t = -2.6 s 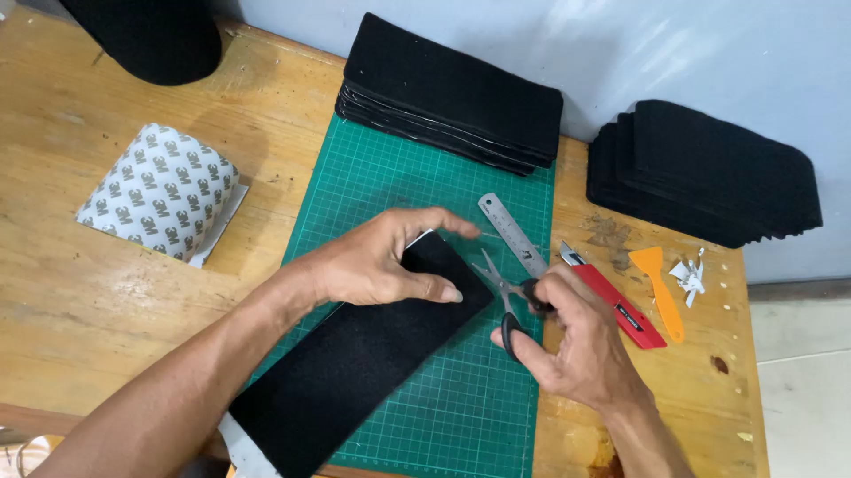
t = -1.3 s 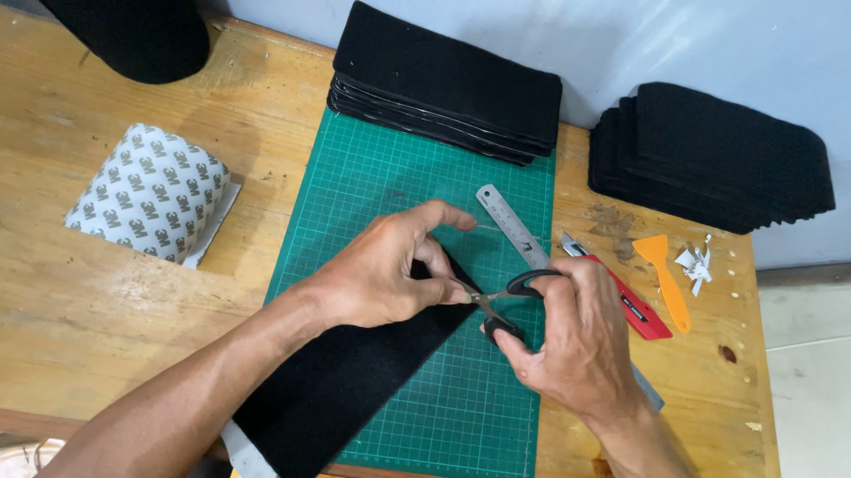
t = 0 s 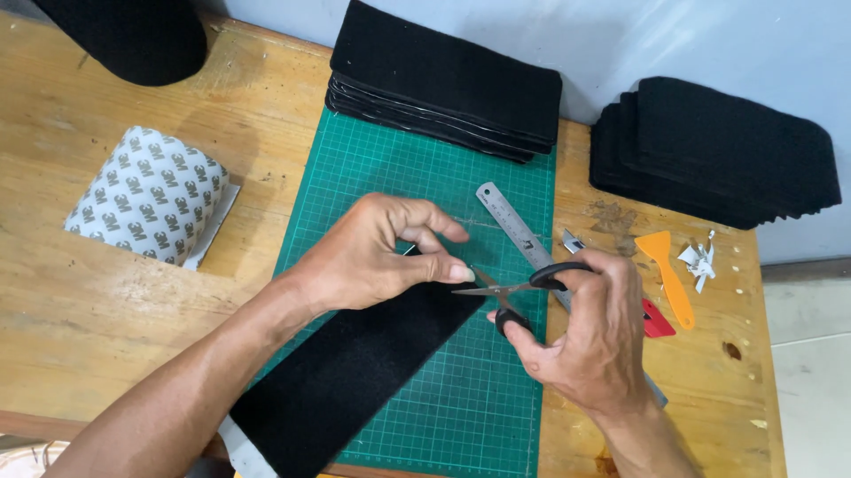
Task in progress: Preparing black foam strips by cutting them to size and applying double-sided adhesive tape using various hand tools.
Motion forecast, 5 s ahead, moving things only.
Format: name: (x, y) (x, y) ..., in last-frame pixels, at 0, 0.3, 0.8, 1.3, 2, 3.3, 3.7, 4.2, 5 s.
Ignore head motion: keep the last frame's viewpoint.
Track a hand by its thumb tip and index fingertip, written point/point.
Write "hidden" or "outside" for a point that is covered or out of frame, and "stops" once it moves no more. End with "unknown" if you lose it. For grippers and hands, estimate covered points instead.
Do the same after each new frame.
black-handled scissors: (508, 293) (520, 298) (537, 312) (537, 308) (531, 295) (537, 283) (532, 280) (526, 282) (496, 291)
left hand: (468, 275)/(468, 247) (469, 251)/(465, 259) (480, 308)/(487, 294) (461, 312)/(483, 290) (481, 308)/(481, 277) (428, 173)/(427, 202) (443, 218)/(433, 172) (432, 216)/(429, 169) (468, 243)/(471, 218)
right hand: (502, 311)/(559, 273) (503, 309)/(590, 289) (520, 289)/(590, 297) (523, 285)/(587, 295) (511, 285)/(577, 279) (502, 322)/(564, 280) (501, 315)/(567, 272) (496, 316)/(562, 272) (486, 326)/(540, 279)

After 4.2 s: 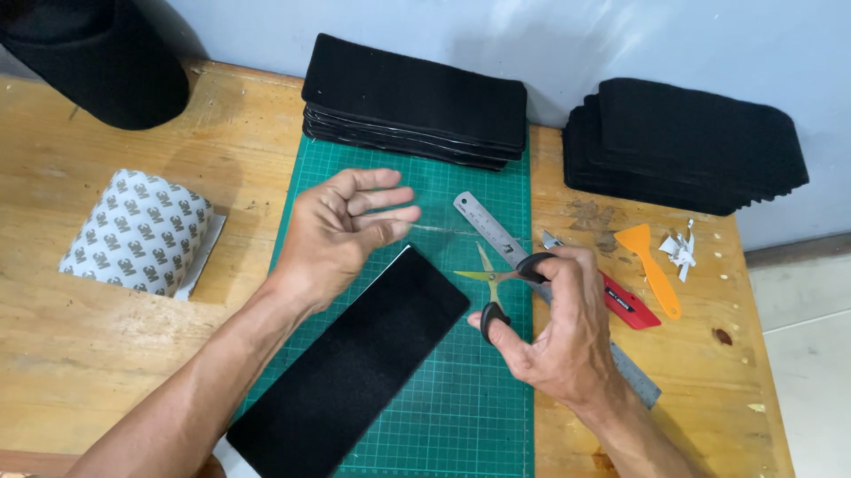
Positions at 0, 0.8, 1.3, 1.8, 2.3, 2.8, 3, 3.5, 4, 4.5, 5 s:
black foam strip: (346, 365) (346, 365) (353, 378) (382, 399) (433, 302) (458, 187) (397, 231) (373, 355) (346, 374) (351, 376) (340, 359)
black-handled scissors: (501, 283) (475, 295) (502, 274) (484, 289) (584, 237) (611, 230) (515, 282) (552, 267) (526, 278) (500, 269) (467, 262)
steel ruler: (545, 289) (545, 289) (545, 289) (545, 289) (545, 289) (545, 289) (545, 289) (545, 289) (545, 289) (545, 289) (535, 274)
left hand: (405, 227)/(399, 183) (436, 250)/(440, 226) (422, 317)/(412, 281) (449, 306)/(440, 292) (363, 169)/(356, 205) (370, 160)/(399, 200) (364, 163)/(364, 158) (438, 279)/(438, 279) (412, 327)/(424, 269) (420, 340)/(449, 270) (426, 363)/(441, 276)
right hand: (475, 319)/(534, 270) (469, 329)/(515, 279) (484, 308)/(522, 271) (469, 328)/(496, 282) (556, 269)/(593, 231) (574, 260)/(613, 231) (503, 318)/(522, 266) (533, 295)/(528, 267) (516, 304)/(537, 289) (496, 300)/(527, 279) (530, 289)/(528, 273)

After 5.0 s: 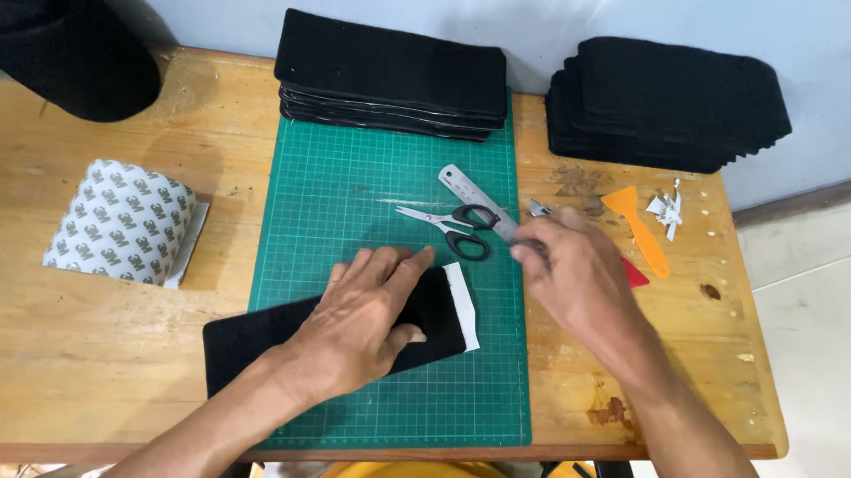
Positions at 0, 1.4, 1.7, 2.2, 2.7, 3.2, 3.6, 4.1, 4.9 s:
black foam strip: (332, 335) (312, 368) (314, 365) stops
steel ruler: (512, 232) (454, 347) (465, 329) (481, 308) (493, 299) (497, 293) (495, 293) (494, 290) (481, 299)
left hand: (419, 336)/(429, 250) (429, 352)/(413, 291) (430, 348)/(419, 280) (437, 344)/(422, 277) (438, 342)/(427, 272) stops
right hand: (518, 258)/(516, 243) (461, 396)/(467, 373) (445, 419)/(463, 369) (448, 413)/(465, 356) (453, 410)/(464, 366) (454, 414)/(466, 366) (450, 415)/(466, 366) (456, 410)/(469, 365) (459, 412)/(469, 366)

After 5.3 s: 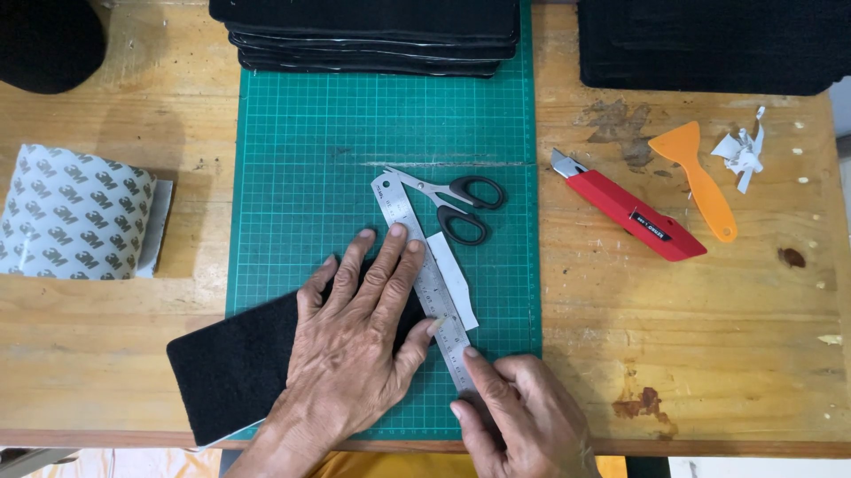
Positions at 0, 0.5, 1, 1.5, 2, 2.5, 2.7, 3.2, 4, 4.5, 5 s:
left hand: (435, 326)/(416, 245) (435, 325)/(416, 244) (435, 325)/(416, 244) (434, 325)/(417, 243) (433, 324)/(417, 242) (450, 350)/(418, 245) stops
right hand: (457, 400)/(468, 351) (457, 400)/(468, 352) (457, 401)/(470, 352) (457, 402)/(470, 352) (456, 401)/(469, 352) (455, 401)/(468, 353) (456, 402)/(469, 352) (459, 400)/(467, 349) (462, 400)/(468, 351) (461, 401)/(470, 353) (470, 416)/(473, 354)

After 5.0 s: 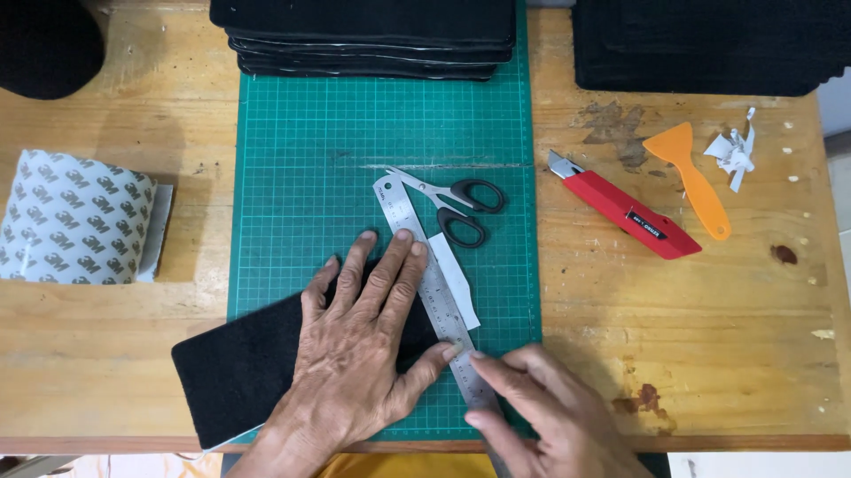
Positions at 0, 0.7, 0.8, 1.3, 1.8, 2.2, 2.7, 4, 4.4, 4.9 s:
steel ruler: (448, 323) (448, 324) (448, 324) (453, 333) (458, 333) (454, 332) (453, 334) (454, 343) stops
red utility knife: (625, 207) (625, 207) (625, 207) (625, 207) (642, 212) (512, 299) (455, 285) (475, 347) (502, 390) (458, 304)
left hand: (454, 349)/(423, 247) (453, 350)/(424, 257) (453, 348)/(425, 259) (449, 341)/(425, 261) (454, 342)/(431, 260) (449, 339)/(431, 268) stops
right hand: (471, 415)/(473, 354) (465, 414)/(467, 360) (470, 414)/(469, 358) (628, 251)/(656, 202) (636, 267)/(649, 195) (509, 340)/(503, 257) (467, 338)/(457, 259) (515, 440)/(477, 347) (549, 465)/(508, 381) (480, 336)/(462, 253)

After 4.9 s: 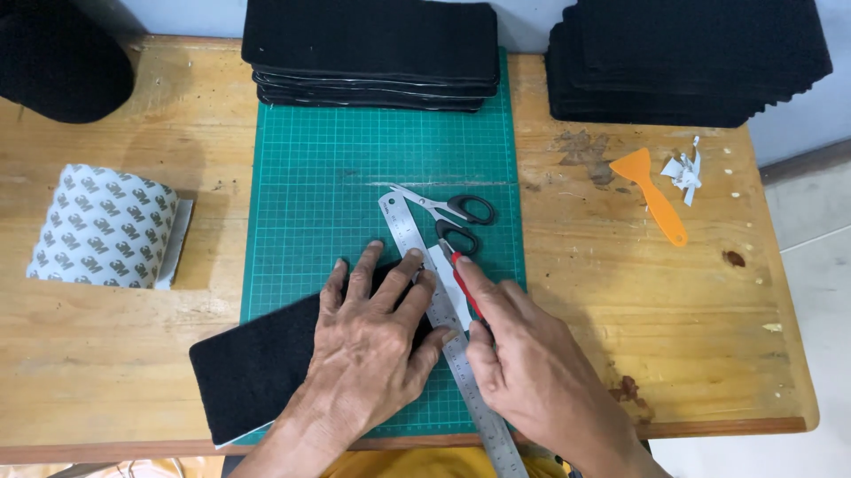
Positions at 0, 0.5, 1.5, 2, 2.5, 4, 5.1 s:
black foam strip: (310, 351) (310, 351) (310, 351) (310, 349) (310, 305) stops
red utility knife: (465, 281) (452, 282) (618, 324) stops
white tape offcut: hidden hidden (454, 292) (497, 284) (531, 306) (448, 334) (710, 164)
left hand: (448, 336)/(432, 275) (448, 336)/(432, 273) (450, 340)/(432, 276) (442, 351)/(411, 262) (422, 340)/(397, 294) (438, 331)/(425, 308) (430, 326)/(429, 293)
right hand: (477, 329)/(460, 255) (468, 356)/(450, 280) (526, 349)/(540, 286) (497, 337)/(498, 319) (554, 331)/(578, 311) (458, 355)/(479, 327) (688, 172)/(775, 117)

